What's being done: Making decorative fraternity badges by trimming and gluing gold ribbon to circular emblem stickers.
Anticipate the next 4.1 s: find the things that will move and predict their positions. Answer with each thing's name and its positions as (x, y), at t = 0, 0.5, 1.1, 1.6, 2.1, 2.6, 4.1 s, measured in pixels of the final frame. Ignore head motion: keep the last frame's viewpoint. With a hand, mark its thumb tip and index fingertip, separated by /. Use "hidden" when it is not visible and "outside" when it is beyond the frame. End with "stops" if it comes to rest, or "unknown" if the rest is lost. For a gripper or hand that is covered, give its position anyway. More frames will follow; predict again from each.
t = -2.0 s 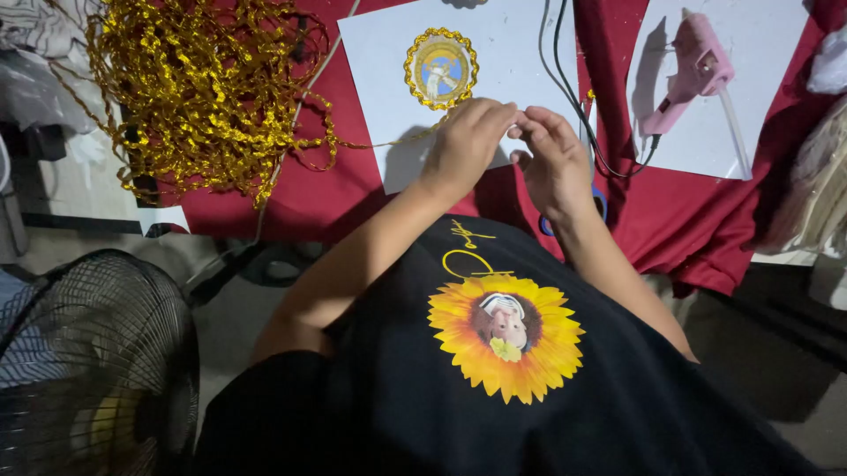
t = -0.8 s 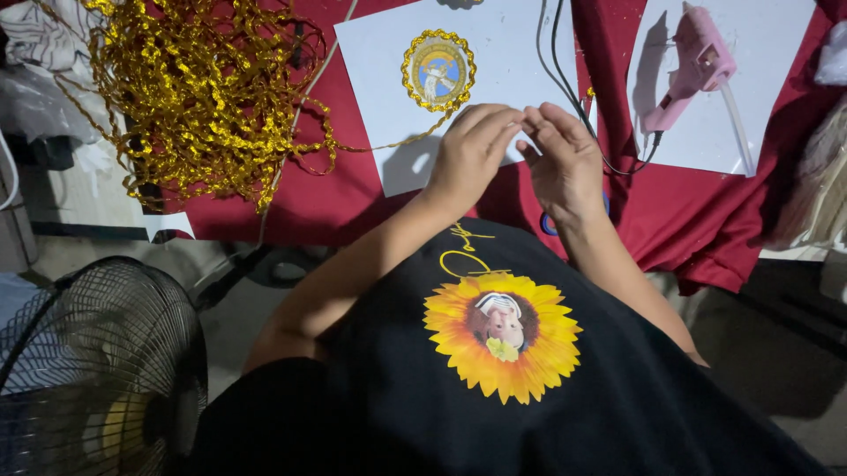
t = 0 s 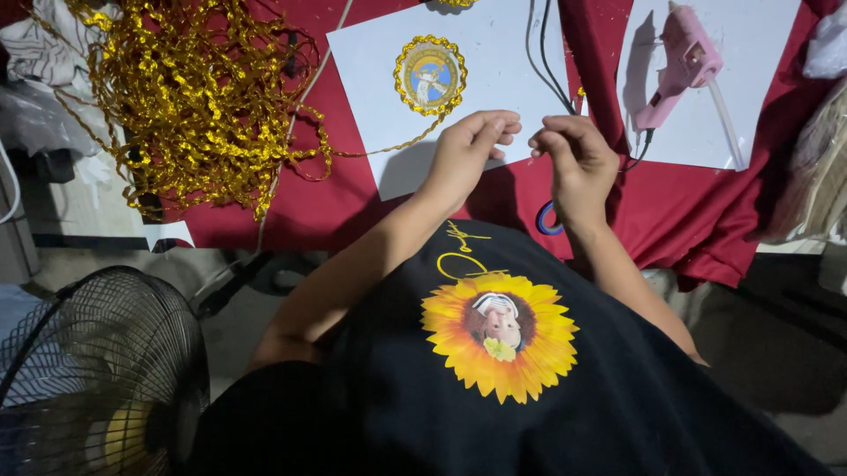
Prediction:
round eagle emblem badge with gold trim: (430, 75) (430, 75) (437, 79) (449, 72) (450, 67) (479, 68) (523, 45)
left hand: (499, 121)/(516, 121) (532, 160)/(547, 134) (431, 76)/(408, 39) (427, 53)/(409, 14) (428, 37)/outside (458, 119)/(456, 113) (449, 116)/(450, 117)
right hand: (548, 134)/(547, 123) (556, 118)/(556, 124) (544, 122)/(544, 111) (492, 111)/(491, 89) (481, 120)/(475, 118) (488, 114)/(482, 108) (522, 98)/(516, 101)

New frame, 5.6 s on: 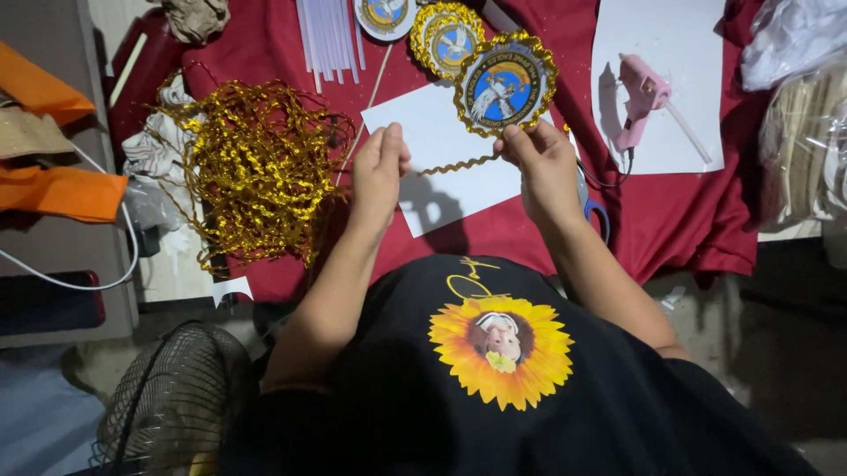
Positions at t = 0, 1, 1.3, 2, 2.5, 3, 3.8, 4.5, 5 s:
round eagle emblem badge with gold trim: (504, 86) (464, 98) (437, 82) (463, 85) (492, 120) (467, 121) (513, 139) (481, 123) (489, 121)
left hand: (395, 131)/(404, 160) (454, 155)/(447, 142) (449, 118)/(452, 129) (479, 131)/(480, 145) (502, 168)/(501, 139) (490, 145)/(491, 129) (514, 149)/(521, 105) (497, 151)/(499, 136) (505, 147)/(507, 124)
right hand: (512, 128)/(506, 131) (489, 137)/(477, 141) (490, 137)/(491, 120) (577, 107)/(578, 96) (561, 101)/(557, 108) (537, 107)/(545, 101) (535, 109)/(547, 100) (588, 97)/(579, 115) (545, 105)/(542, 111)

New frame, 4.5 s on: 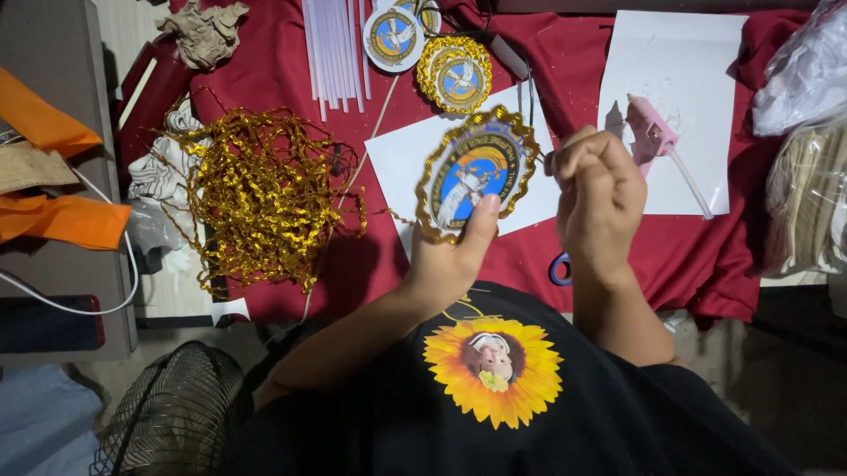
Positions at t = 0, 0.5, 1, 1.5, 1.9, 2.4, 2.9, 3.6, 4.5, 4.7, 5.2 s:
round eagle emblem badge with gold trim: (476, 176) (484, 175) (484, 153) (476, 150) (465, 127) (479, 142) (509, 154) (506, 156) (508, 165) (521, 180) (523, 192)
left hand: (491, 205)/(494, 188) (498, 202)/(502, 179) (438, 184)/(451, 204) (422, 174)/(445, 188) (431, 162)/(437, 156) (479, 177)/(488, 157) (501, 184)/(504, 160) (499, 188)/(498, 161) (502, 199)/(497, 177) (512, 219)/(504, 201) (518, 232)/(511, 211)
right hand: (583, 156)/(573, 173) (540, 162)/(536, 167) (545, 153)/(539, 168) (562, 149)/(569, 137) (584, 173)/(596, 162) (545, 192)/(555, 180) (554, 200)/(555, 188) (558, 200)/(559, 187) (570, 184)/(575, 175) (561, 176)/(567, 168) (552, 180)/(559, 170)

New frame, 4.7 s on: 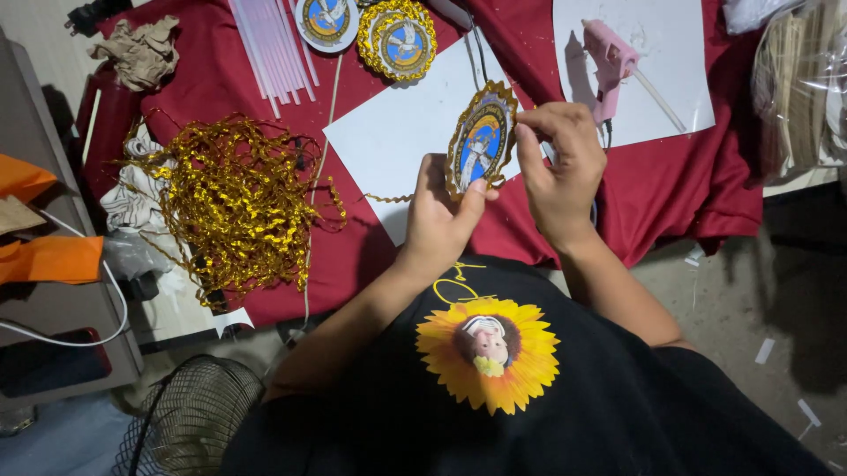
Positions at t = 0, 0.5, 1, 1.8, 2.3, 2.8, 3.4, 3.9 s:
round eagle emblem badge with gold trim: (482, 141) (484, 155) (490, 164) (492, 121) (501, 128) (449, 110) (457, 106) (431, 98)
blue-handled scissors: (553, 205) (553, 205) (553, 205) (553, 205) (553, 205) (579, 169) (600, 228) (556, 192)
left hand: (482, 184)/(469, 167) (487, 198)/(476, 177) (487, 201)/(478, 183) (472, 151)/(460, 134) (474, 165)/(498, 139) (450, 135)/(448, 116) (465, 145)/(465, 130) (458, 145)/(454, 129)
right hand: (522, 129)/(526, 119) (511, 136)/(516, 124) (516, 133)/(523, 131) (481, 186)/(481, 151) (530, 175)/(517, 155) (553, 188)/(563, 173) (609, 261)/(605, 226) (552, 257)/(586, 176)

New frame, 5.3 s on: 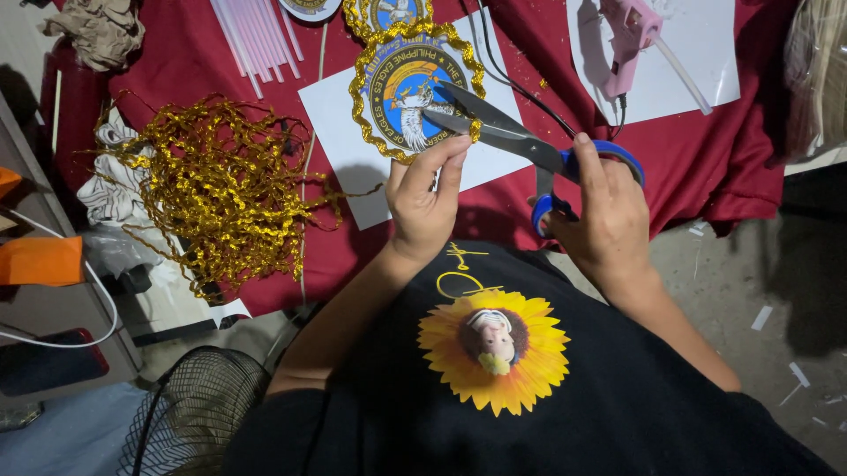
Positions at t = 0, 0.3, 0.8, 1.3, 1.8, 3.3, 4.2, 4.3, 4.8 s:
round eagle emblem badge with gold trim: (417, 95) (417, 96) (416, 95) (417, 93) (411, 101) (427, 99) (422, 103) (430, 101) (438, 90)
blue-handled scissors: (545, 156) (546, 156) (547, 155) (545, 154) (533, 156) (525, 151) (539, 157) (545, 170) (545, 170)
left hand: (462, 152)/(461, 138) (464, 151)/(461, 137) (463, 151)/(462, 137) (458, 151)/(456, 133) (465, 151)/(465, 132) (469, 155)/(477, 139) (463, 159)/(465, 144) (469, 164)/(472, 146) (418, 141)/(401, 125)
right hand: (552, 213)/(581, 135) (553, 209)/(583, 136) (558, 199)/(575, 133) (557, 197)/(568, 136) (545, 208)/(561, 138) (537, 203)/(543, 127) (529, 167)/(541, 140) (498, 155)/(496, 136) (480, 118)/(477, 125)

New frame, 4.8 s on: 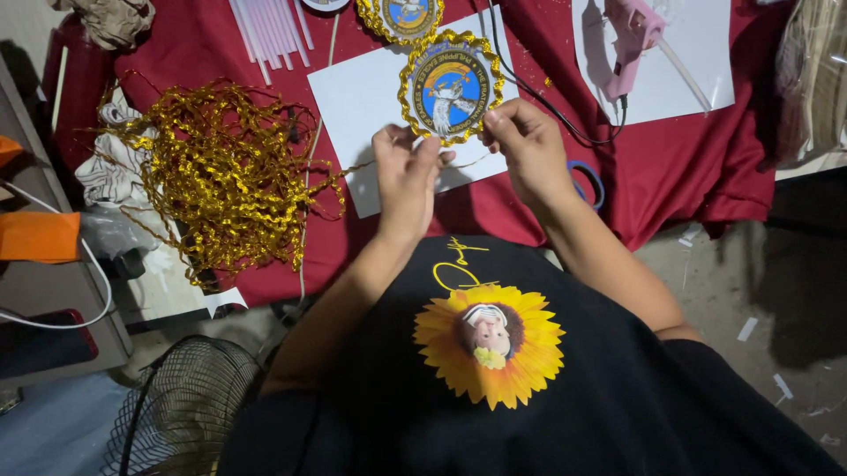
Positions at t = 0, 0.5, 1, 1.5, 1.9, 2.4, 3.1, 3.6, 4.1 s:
round eagle emblem badge with gold trim: (450, 89) (429, 105) (433, 103) (345, 113) (405, 112) (423, 105) (467, 115) (459, 101) (464, 131)
blue-handled scissors: (559, 167) (559, 167) (559, 167) (559, 167) (559, 167) (559, 167) (559, 167) (553, 156) (590, 131)
left hand: (429, 138)/(412, 121) (453, 130)/(451, 120) (447, 132)/(451, 127) (363, 152)/(355, 174) (422, 137)/(436, 151) (441, 134)/(449, 136) (446, 133)/(447, 125) (444, 132)/(444, 118) (419, 151)/(437, 122)
right hand: (490, 118)/(487, 124) (563, 90)/(561, 94) (508, 112)/(504, 120) (608, 138)/(616, 136) (439, 172)/(424, 145) (603, 77)/(591, 108) (545, 103)/(534, 114) (552, 199)/(574, 171) (559, 185)/(561, 154)

